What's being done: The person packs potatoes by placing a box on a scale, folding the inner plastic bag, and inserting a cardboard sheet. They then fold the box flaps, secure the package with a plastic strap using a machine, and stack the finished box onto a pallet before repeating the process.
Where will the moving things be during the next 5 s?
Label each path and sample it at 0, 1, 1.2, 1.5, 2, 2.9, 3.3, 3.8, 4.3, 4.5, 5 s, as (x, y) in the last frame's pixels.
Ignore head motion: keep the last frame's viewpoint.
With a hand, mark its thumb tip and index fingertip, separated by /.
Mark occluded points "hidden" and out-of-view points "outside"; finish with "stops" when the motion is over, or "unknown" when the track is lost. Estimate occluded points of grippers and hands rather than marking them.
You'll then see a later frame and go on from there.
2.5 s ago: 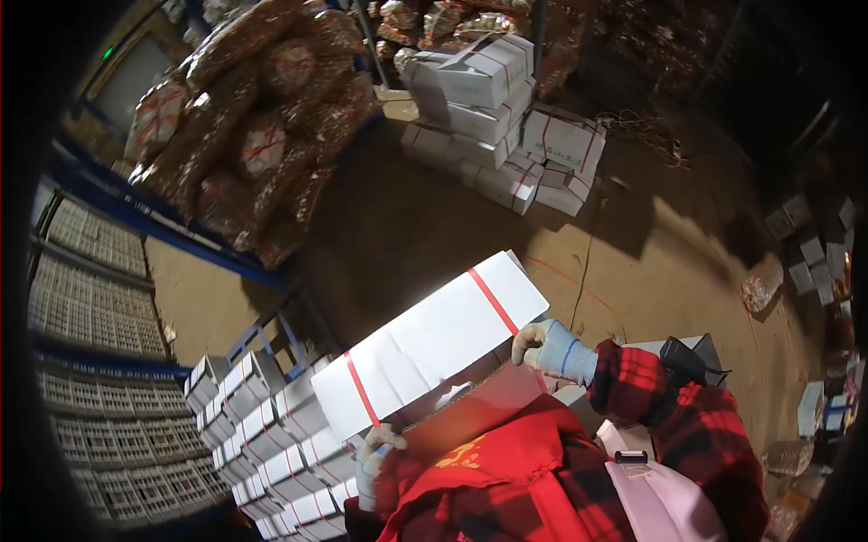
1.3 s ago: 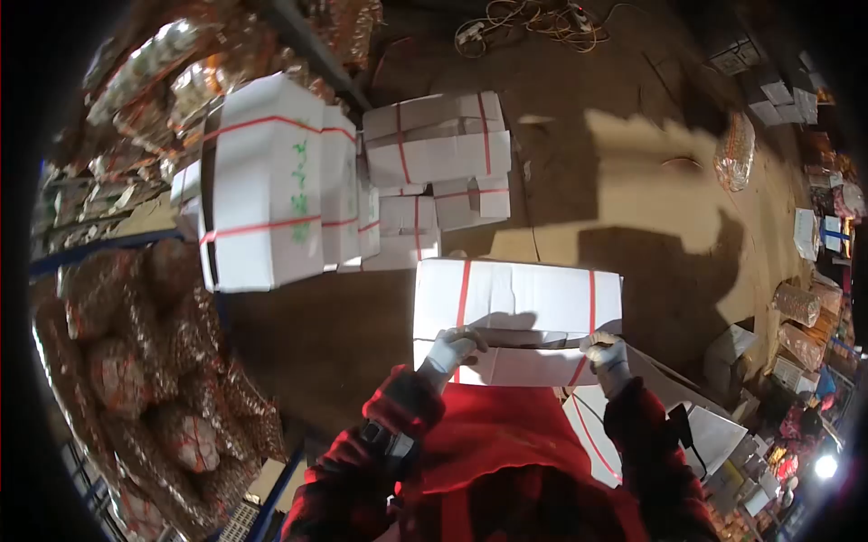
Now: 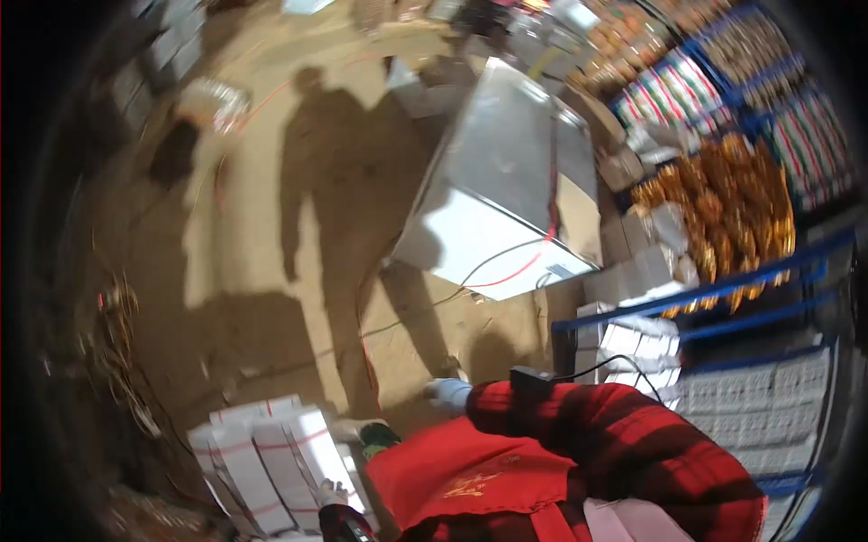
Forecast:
left hand: (322, 478)/(326, 478) (600, 231)/(590, 212) (601, 232)/(591, 214) (595, 225)/(584, 214) (623, 161)/(621, 165) (694, 249)/(693, 252) (708, 274)/(708, 275) (699, 278)/(698, 283) (689, 267)/(688, 273) (684, 255)/(683, 255) (675, 269)/(674, 272)
right hand: (432, 403)/(426, 399) (646, 279)/(642, 277) (645, 267)/(641, 268) (637, 259)/(634, 261) (647, 244)/(645, 244) (700, 239)/(705, 245) (714, 243)/(710, 243) (713, 246)/(718, 252) (717, 242)/(721, 246) (700, 248)/(702, 254) (664, 264)/(657, 264)

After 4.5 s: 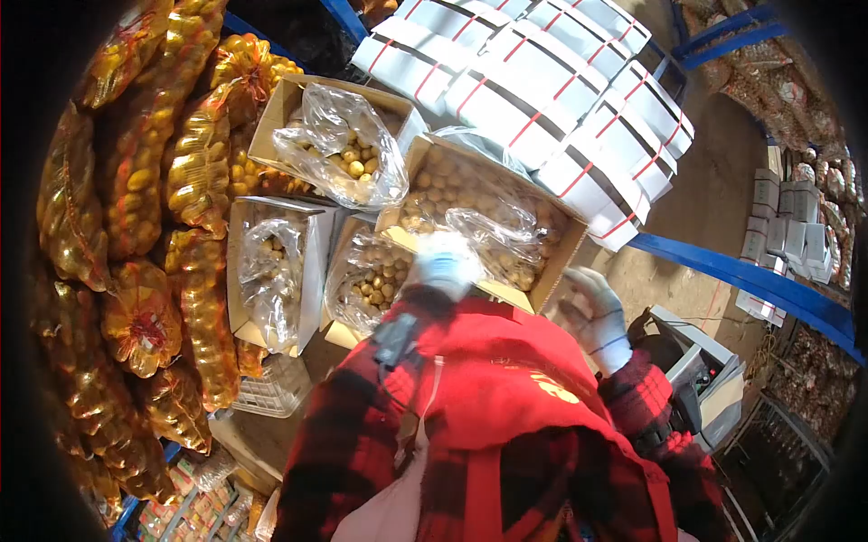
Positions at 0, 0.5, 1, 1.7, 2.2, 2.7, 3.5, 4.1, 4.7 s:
white cardboard box of potatoes: (484, 222) (482, 219) (491, 207) (550, 232) (640, 389) (684, 502) (666, 494) (654, 507) (650, 515)
left hand: (468, 254)/(460, 253) (406, 199)/(389, 186) (411, 193)/(387, 167) (440, 205)/(422, 201) (568, 320)/(559, 310) (683, 472)/(678, 465) (710, 449)/(712, 439) (695, 478)/(704, 471) (684, 493)/(689, 492)
right hand: (560, 305)/(566, 277) (550, 265)/(559, 272) (557, 260)/(567, 272) (622, 296)/(621, 308) (657, 455)/(654, 451) (676, 534)/(675, 534) (657, 517)/(643, 522) (623, 536)/(620, 537) (616, 537)/(614, 534)

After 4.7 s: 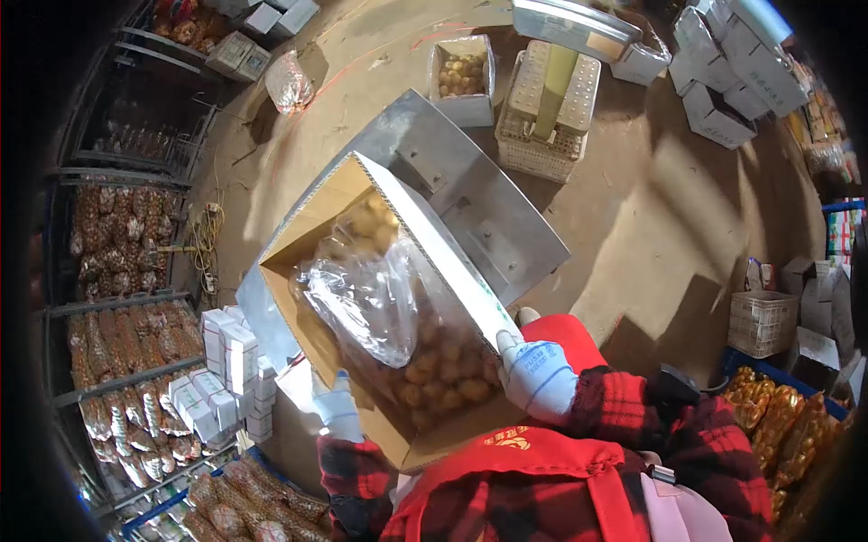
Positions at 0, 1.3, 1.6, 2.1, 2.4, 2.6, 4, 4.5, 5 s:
white cardboard box of potatoes: (391, 314) (384, 334) (373, 346) stops
cardboard sheet: (298, 386) (298, 386) (298, 386) (298, 386) (311, 391) (312, 391) (319, 390) (305, 446) (384, 390)
left hand: (337, 367)/(318, 356) (362, 447)/(347, 422) (344, 428)/(326, 429) (344, 396)/(326, 389) (348, 400)/(340, 400) (350, 400)/(343, 400) (358, 399)/(346, 396) (328, 493)/(326, 487) (306, 441)/(300, 434)
right hand: (512, 367)/(510, 347) (407, 373)/(382, 338) (404, 370)/(378, 343) (422, 392)/(405, 373) (411, 396)/(393, 379) (409, 405)/(391, 388) (411, 425)/(392, 411) (346, 480)/(324, 468) (355, 350)/(358, 326)

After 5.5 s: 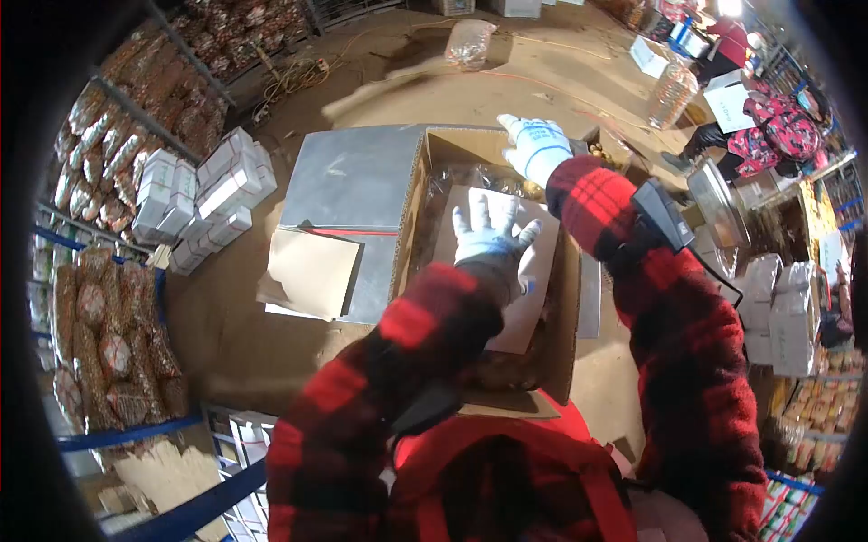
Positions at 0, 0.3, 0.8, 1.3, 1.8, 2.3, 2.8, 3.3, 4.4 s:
white cardboard box of potatoes: (488, 268) (487, 275) (495, 280) (479, 269) (494, 253) (489, 258) (480, 253) (463, 258) (480, 219)
cardboard sheet: (499, 268) (500, 274) (529, 311) hidden hidden hidden hidden hidden hidden
red plastic strap: (350, 232) (350, 232) (350, 232) (350, 232) (350, 232) (350, 232) (350, 232) (350, 232) (524, 196)
left hand: (522, 279)/(525, 230) (514, 275)/(512, 250) (517, 190)/(513, 169) (511, 201)/(509, 177) (461, 194)/(461, 171) (467, 283)/(469, 247) (468, 277)/(458, 242) (320, 250)/(298, 244) (603, 153)/(608, 153)
right hand: (513, 153)/(507, 122) (515, 215)/(498, 197) (533, 255)/(527, 248) (523, 215)/(531, 189) (511, 228)/(514, 195) (517, 296)/(519, 265) (473, 284)/(499, 245) (457, 276)/(488, 239) (487, 261)/(513, 238)

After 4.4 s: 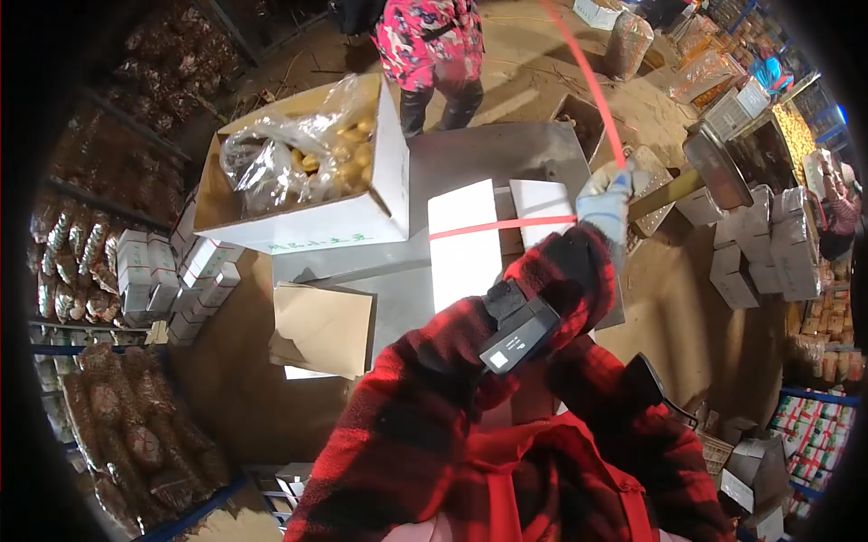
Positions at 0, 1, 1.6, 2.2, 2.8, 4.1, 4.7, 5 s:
white cardboard box of potatoes: (495, 251) (534, 279) (552, 281) (553, 280) (543, 288) (514, 302) (520, 220) (509, 190)
red plastic strap: (542, 221) (543, 235) (618, 230) (567, 242) (478, 119) stops
left hand: (624, 165)/(629, 163) (539, 205)/(534, 175) (537, 202)/(537, 175) (535, 203)/(531, 175) (536, 202)/(535, 176) (446, 366)/(451, 357) (424, 285)/(432, 281) (438, 239)/(428, 225)
right hand: (518, 301)/(540, 270) (593, 238)/(592, 232) (682, 247)/(671, 247) (581, 234)/(576, 240) (597, 268)/(596, 262) (564, 397)/(597, 361) (581, 294)/(583, 261) (555, 273)/(569, 237)

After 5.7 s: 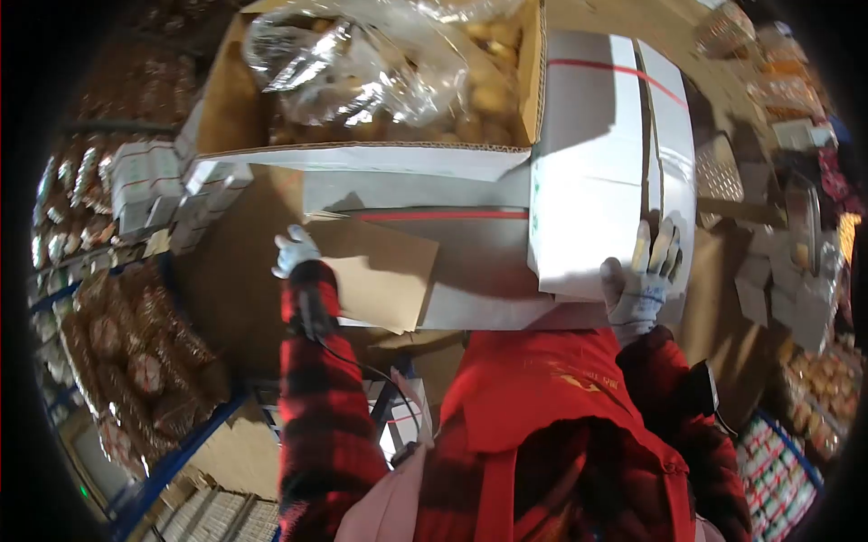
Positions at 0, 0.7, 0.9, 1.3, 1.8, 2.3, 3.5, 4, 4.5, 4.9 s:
white cardboard box of potatoes: (610, 169) (626, 185) (657, 174) (683, 200) (681, 187) (688, 197) (696, 194) (692, 197) (689, 193) (687, 190)
red plastic strap: (434, 214) (414, 319) hidden (716, 271) (724, 267) (602, 245) (683, 272) (685, 260) (674, 251) (689, 253)
left hand: (294, 223)/(284, 234) (169, 368)/(134, 331) (826, 328)/(833, 309) (667, 192)/(678, 160) (680, 221)/(687, 181) (684, 223)/(690, 185) stops
right hand: (606, 264)/(647, 223) (612, 261)/(650, 225) (639, 278)/(669, 251) (713, 250)/(703, 256) (722, 268)/(715, 268) (723, 326)/(722, 327) (659, 220)/(652, 222) (659, 224)/(653, 224) (643, 220)/(641, 219) (705, 267)/(710, 256)

